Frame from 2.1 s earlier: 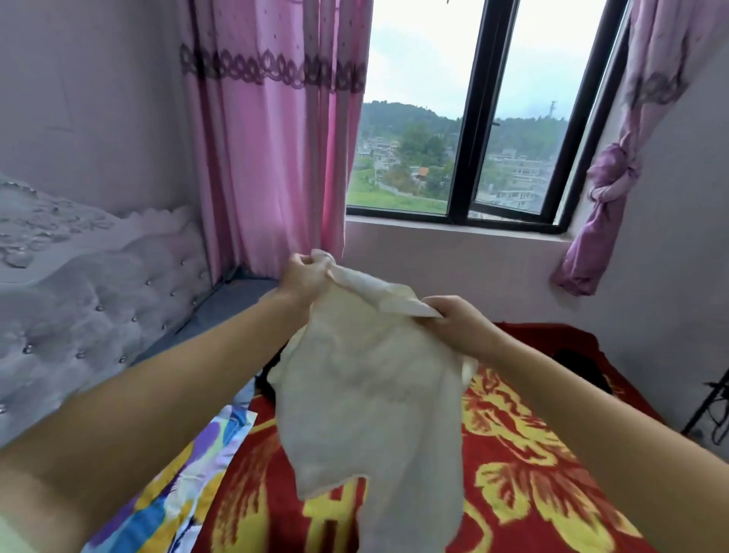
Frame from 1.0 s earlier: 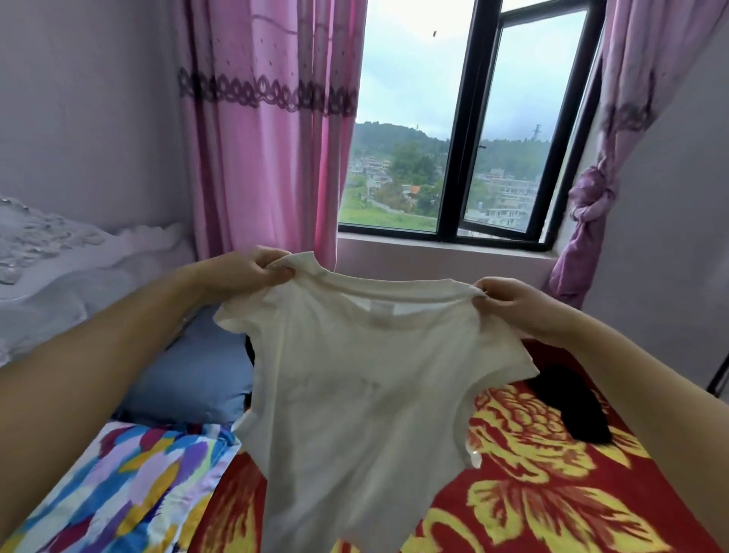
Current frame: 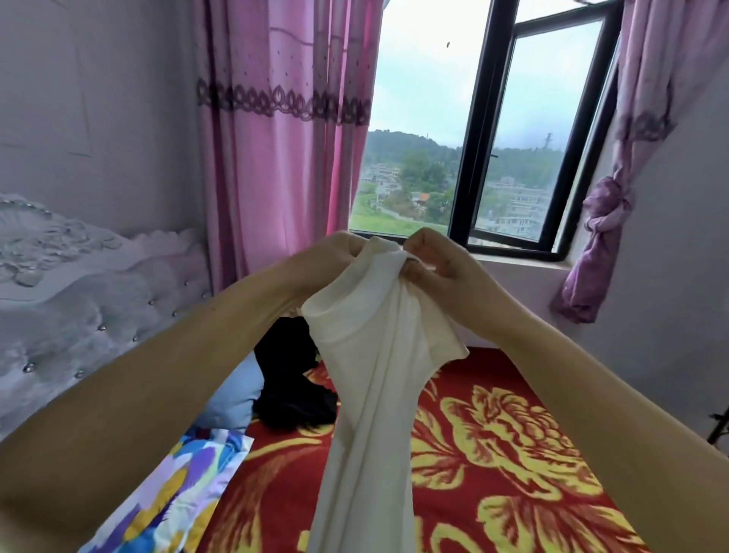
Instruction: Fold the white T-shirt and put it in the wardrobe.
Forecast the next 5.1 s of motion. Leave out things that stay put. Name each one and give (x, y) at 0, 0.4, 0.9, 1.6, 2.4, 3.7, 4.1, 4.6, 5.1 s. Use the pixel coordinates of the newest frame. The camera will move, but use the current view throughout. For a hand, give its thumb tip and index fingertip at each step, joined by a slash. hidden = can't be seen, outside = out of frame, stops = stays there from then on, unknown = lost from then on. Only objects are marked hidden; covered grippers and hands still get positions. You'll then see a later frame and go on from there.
white T-shirt: (378, 382) (384, 403) (387, 379) (408, 402) (398, 525) (393, 551) (396, 540) (398, 549) (399, 547)
left hand: (382, 262)/(382, 278) (384, 289)/(397, 277) (388, 252)/(383, 261) (393, 291)/(387, 290) outside outside outside outside outside
right hand: (390, 260)/(398, 270) (399, 258)/(409, 269) (458, 306)/(462, 313) (474, 311)/(468, 318) outside (420, 533)/(424, 510) outside outside outside

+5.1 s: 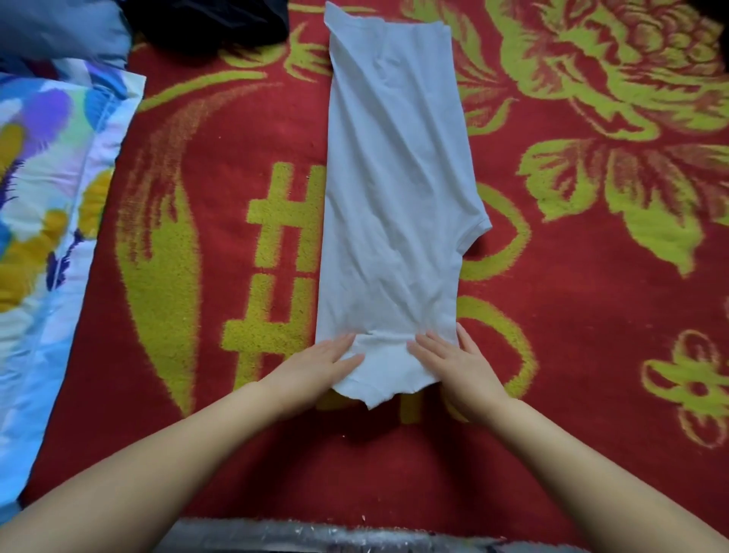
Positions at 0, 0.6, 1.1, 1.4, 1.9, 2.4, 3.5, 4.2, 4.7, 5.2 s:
white T-shirt: (396, 211) (397, 243) (400, 236) (399, 231) (403, 270) (400, 311) (396, 290) (386, 280) (382, 285) (382, 273)
left hand: (330, 362)/(365, 340) (330, 272)/(343, 264) (340, 376)/(345, 301) (341, 339)/(370, 316) (334, 447)/(358, 358) (316, 362)/(345, 374) (331, 362)/(358, 324) (316, 235)/(307, 228) (321, 271)/(298, 246) (340, 330)/(362, 276)
right hand: (441, 362)/(409, 328) (450, 265)/(439, 244) (452, 396)/(427, 335) (455, 344)/(402, 310) (462, 387)/(394, 367) (463, 355)/(436, 361) (451, 392)/(424, 340) (447, 224)/(454, 212) (454, 264)/(458, 235) (421, 303)/(400, 265)

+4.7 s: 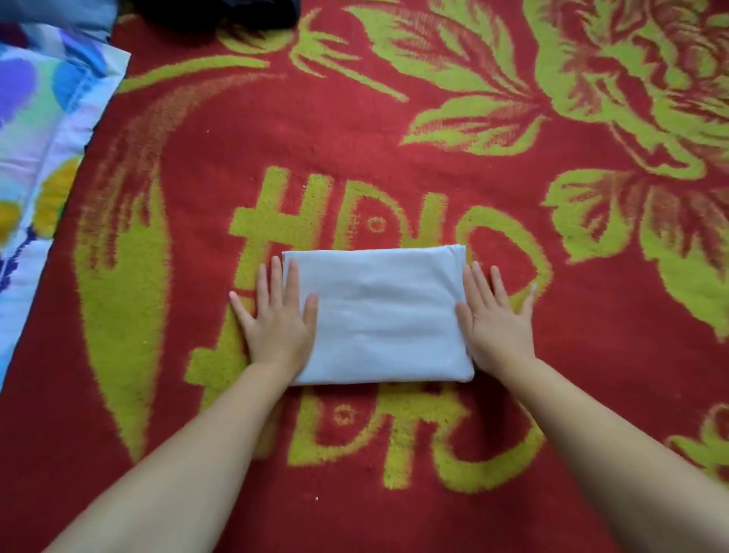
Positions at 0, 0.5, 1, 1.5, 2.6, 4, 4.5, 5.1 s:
white T-shirt: (378, 316) (379, 303) (306, 299) hidden hidden outside outside outside
left hand: (310, 295)/(287, 263) (326, 366)/(357, 306) (170, 325)/(247, 234) unknown
right hand: (463, 300)/(470, 266) (421, 342)/(401, 297) (424, 325)/(362, 244) unknown

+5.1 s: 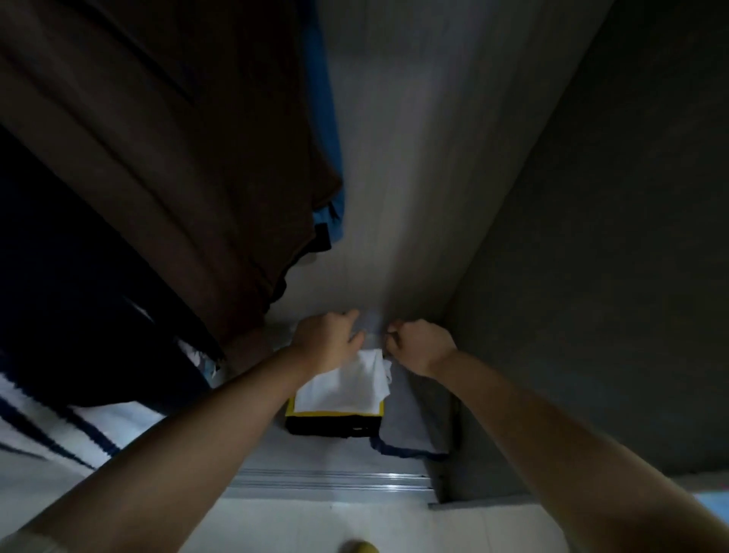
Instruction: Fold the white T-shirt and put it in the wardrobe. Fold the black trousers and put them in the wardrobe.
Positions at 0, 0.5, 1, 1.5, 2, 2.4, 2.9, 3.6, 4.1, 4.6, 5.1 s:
left hand: (363, 328)/(357, 308) (459, 378)/(455, 360) outside unknown
right hand: (385, 333)/(393, 331) (487, 400)/(485, 397) outside unknown

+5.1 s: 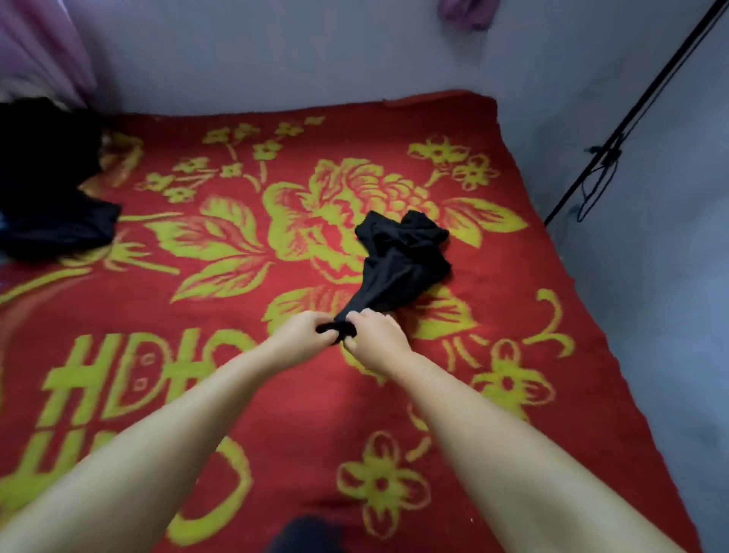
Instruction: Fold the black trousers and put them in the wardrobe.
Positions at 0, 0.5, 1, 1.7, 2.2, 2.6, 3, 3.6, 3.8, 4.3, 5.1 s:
black garment: (396, 260) (230, 416) outside outside outside outside outside outside outside outside outside
left hand: (334, 335)/(336, 340) outside/(19, 301) outside outside outside outside unknown
right hand: (345, 334)/(349, 323) (319, 312)/(314, 327) (166, 293)/(170, 313) unknown

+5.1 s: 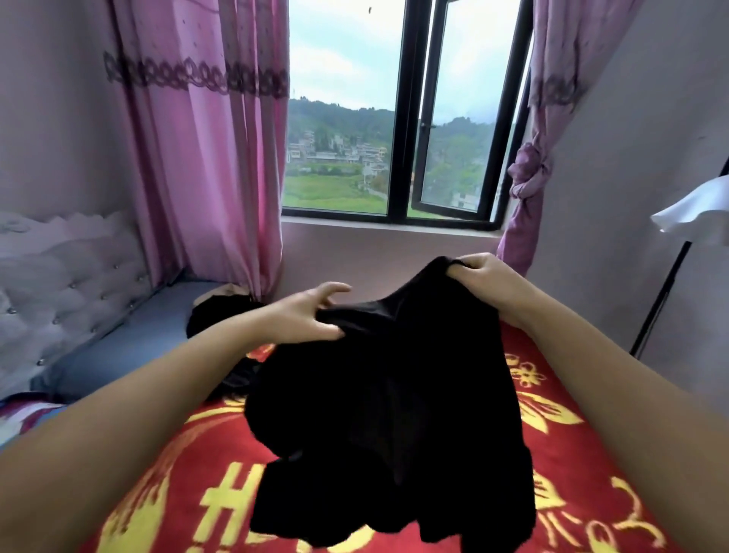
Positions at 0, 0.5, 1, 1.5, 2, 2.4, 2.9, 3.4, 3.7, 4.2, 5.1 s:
black garment: (399, 410) (456, 434) (436, 417) (390, 390) (398, 421) (412, 420) (402, 396) (342, 381) (332, 376) (348, 371) (340, 364)
left hand: (343, 334)/(354, 296) (380, 288)/(388, 290) (382, 296)/(392, 304) (343, 275)/(335, 289) (331, 292)/(332, 298) (410, 289)/(419, 293) (401, 255)/(399, 266) (396, 229)/(393, 240) (385, 214)/(381, 226) (379, 211)/(372, 224) (332, 197)/(326, 209)
right hand: (436, 267)/(432, 285) (461, 292)/(452, 295) (482, 300)/(475, 295) (520, 305)/(501, 308) (488, 312)/(495, 325) (395, 286)/(388, 300) (436, 280)/(412, 264) (430, 347)/(428, 343) (389, 374)/(393, 334) (376, 361)/(374, 370) (400, 379)/(390, 385)

